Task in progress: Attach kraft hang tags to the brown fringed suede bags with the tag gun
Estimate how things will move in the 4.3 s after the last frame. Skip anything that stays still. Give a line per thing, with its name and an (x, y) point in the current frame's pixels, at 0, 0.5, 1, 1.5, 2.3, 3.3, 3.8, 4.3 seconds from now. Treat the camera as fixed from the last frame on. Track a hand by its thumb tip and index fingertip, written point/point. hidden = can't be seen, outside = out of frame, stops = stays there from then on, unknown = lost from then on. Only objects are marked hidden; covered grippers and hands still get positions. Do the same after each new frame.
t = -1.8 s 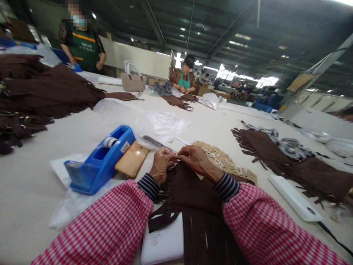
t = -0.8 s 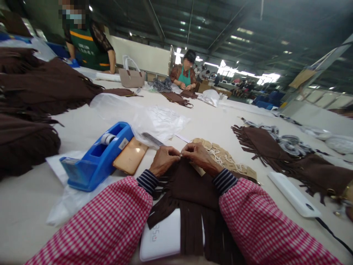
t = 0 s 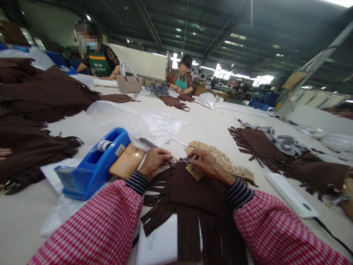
brown fringed suede bag: (199, 191) (199, 191) (199, 191) (199, 191) (199, 191) (199, 191) (199, 191) (221, 199)
kraft hang tag with string: (195, 172) (188, 171) (184, 166) (182, 166) (181, 161) (175, 160) (172, 159) (153, 146)
left hand: (174, 156)/(171, 155) (169, 147)/(165, 146) (178, 157)/(176, 155) (173, 150)/(172, 153) (176, 160)/(176, 155) unknown
right hand: (190, 160)/(188, 160) (174, 157)/(173, 159) (174, 151)/(174, 155) (181, 151)/(181, 155) (185, 164)/(187, 163) outside unknown

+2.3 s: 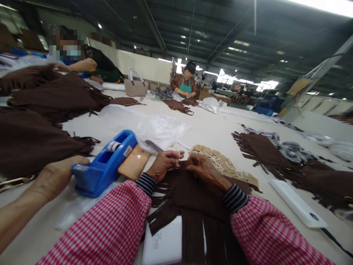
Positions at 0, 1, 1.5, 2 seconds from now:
brown fringed suede bag: (200, 194) (200, 194) (200, 194) (214, 197)
kraft hang tag with string: (185, 164) (179, 162) (177, 161) (159, 148)
right hand: (190, 167)/(191, 166) outside unknown

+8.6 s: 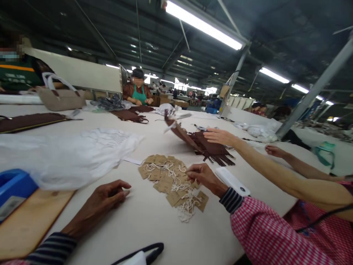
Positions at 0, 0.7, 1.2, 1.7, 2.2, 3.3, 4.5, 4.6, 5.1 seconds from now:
brown fringed suede bag: (185, 136) (167, 143) (164, 134) (158, 189) (156, 203) (142, 214) (150, 212) (154, 212) (166, 213)
left hand: (129, 191)/(130, 189) (130, 190)/(131, 191) (128, 190)/(131, 190) (114, 183)/(124, 162) (111, 170)/(124, 164) (126, 166)/(122, 170) (138, 180)/(135, 187) stops
right hand: (187, 174)/(186, 176) (178, 151)/(177, 149) (170, 119)/(173, 118) (173, 149)/(186, 154) (174, 171)/(181, 174) (134, 172)/(138, 176) (140, 170)/(140, 173) (149, 167)/(148, 169) (183, 170)/(182, 172)

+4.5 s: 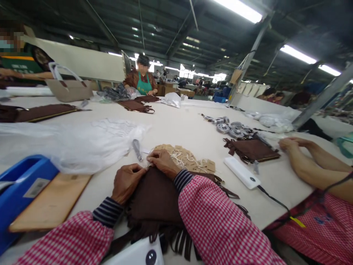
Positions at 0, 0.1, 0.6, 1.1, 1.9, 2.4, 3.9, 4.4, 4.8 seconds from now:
brown fringed suede bag: (160, 197) (165, 197) (177, 198) (178, 198) (179, 198) (179, 198) (182, 203) stops
kraft hang tag with string: hidden hidden hidden hidden hidden hidden (136, 215) (131, 221) (131, 221)
left hand: (147, 167)/(145, 174) (147, 167)/(144, 173) (147, 169)/(146, 173) (148, 171)/(147, 172) (153, 171)/(150, 163) (153, 175)/(151, 164) stops
right hand: (149, 158)/(149, 161) (158, 155)/(157, 157) (191, 160)/(190, 161) (179, 151)/(181, 148) (168, 134)/(166, 132) (181, 139)/(184, 141) (157, 166)/(155, 167) outside outside

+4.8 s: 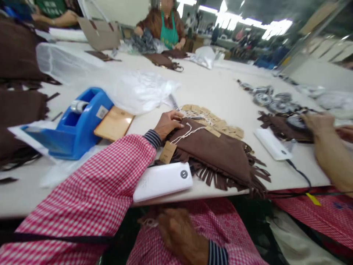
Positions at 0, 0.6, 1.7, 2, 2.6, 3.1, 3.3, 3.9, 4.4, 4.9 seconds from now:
brown fringed suede bag: (210, 151) (210, 149) (207, 151) (204, 149) (207, 147) (202, 148) (202, 148) (200, 146) (198, 147) (197, 146)
kraft hang tag with string: (168, 152) (168, 152) (168, 152) (168, 152) (168, 152) (169, 148) (172, 144) stops
kraft hang tag with string: (149, 218) (222, 107) hidden hidden hidden hidden hidden hidden hidden hidden
left hand: (186, 127)/(185, 117) (187, 125)/(186, 115) (186, 124)/(182, 112) (185, 125)/(182, 111) (185, 124)/(181, 110) (183, 121)/(181, 112) (183, 124)/(180, 111) (182, 124)/(179, 109) (183, 124)/(179, 109) (182, 119)/(179, 110)
right hand: (159, 227)/(156, 226) (229, 116)/(227, 118) (197, 121)/(196, 124) (193, 133)/(194, 134) (204, 116)/(201, 116) (189, 116)/(192, 117) (190, 115)/(190, 115) (189, 116)/(188, 116) (188, 114)/(187, 112) (187, 117)/(183, 113)

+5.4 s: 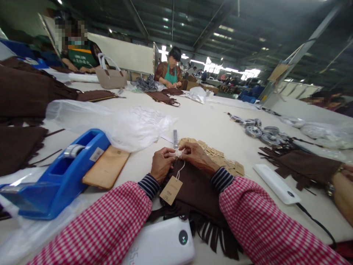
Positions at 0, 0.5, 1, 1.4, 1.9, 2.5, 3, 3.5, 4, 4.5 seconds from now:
brown fringed suede bag: (196, 191) (192, 191) (192, 191) (192, 191) (192, 191) (192, 191) (192, 191) (192, 191) (192, 191) (216, 196)
kraft hang tag with string: (171, 190) (171, 184) (170, 176) (169, 169) (171, 166) (174, 164) (175, 152) (171, 149) (169, 152) (167, 155)
left hand: (178, 158)/(175, 152) (171, 152)/(166, 145) (166, 146)/(162, 141) (167, 147)/(162, 142) (176, 150)/(173, 151) (168, 146)/(166, 143) (166, 147)/(165, 139) (171, 151)/(172, 139) (168, 149)/(170, 137) (164, 152)/(166, 132)
right hand: (182, 156)/(180, 151) (212, 173)/(209, 173) (196, 150)/(194, 148) (170, 151)/(172, 154) (170, 146)/(173, 149) (185, 163)/(173, 159) (177, 153)/(173, 154) (172, 152)/(173, 157) (177, 152)/(173, 151) (222, 173)/(217, 173)

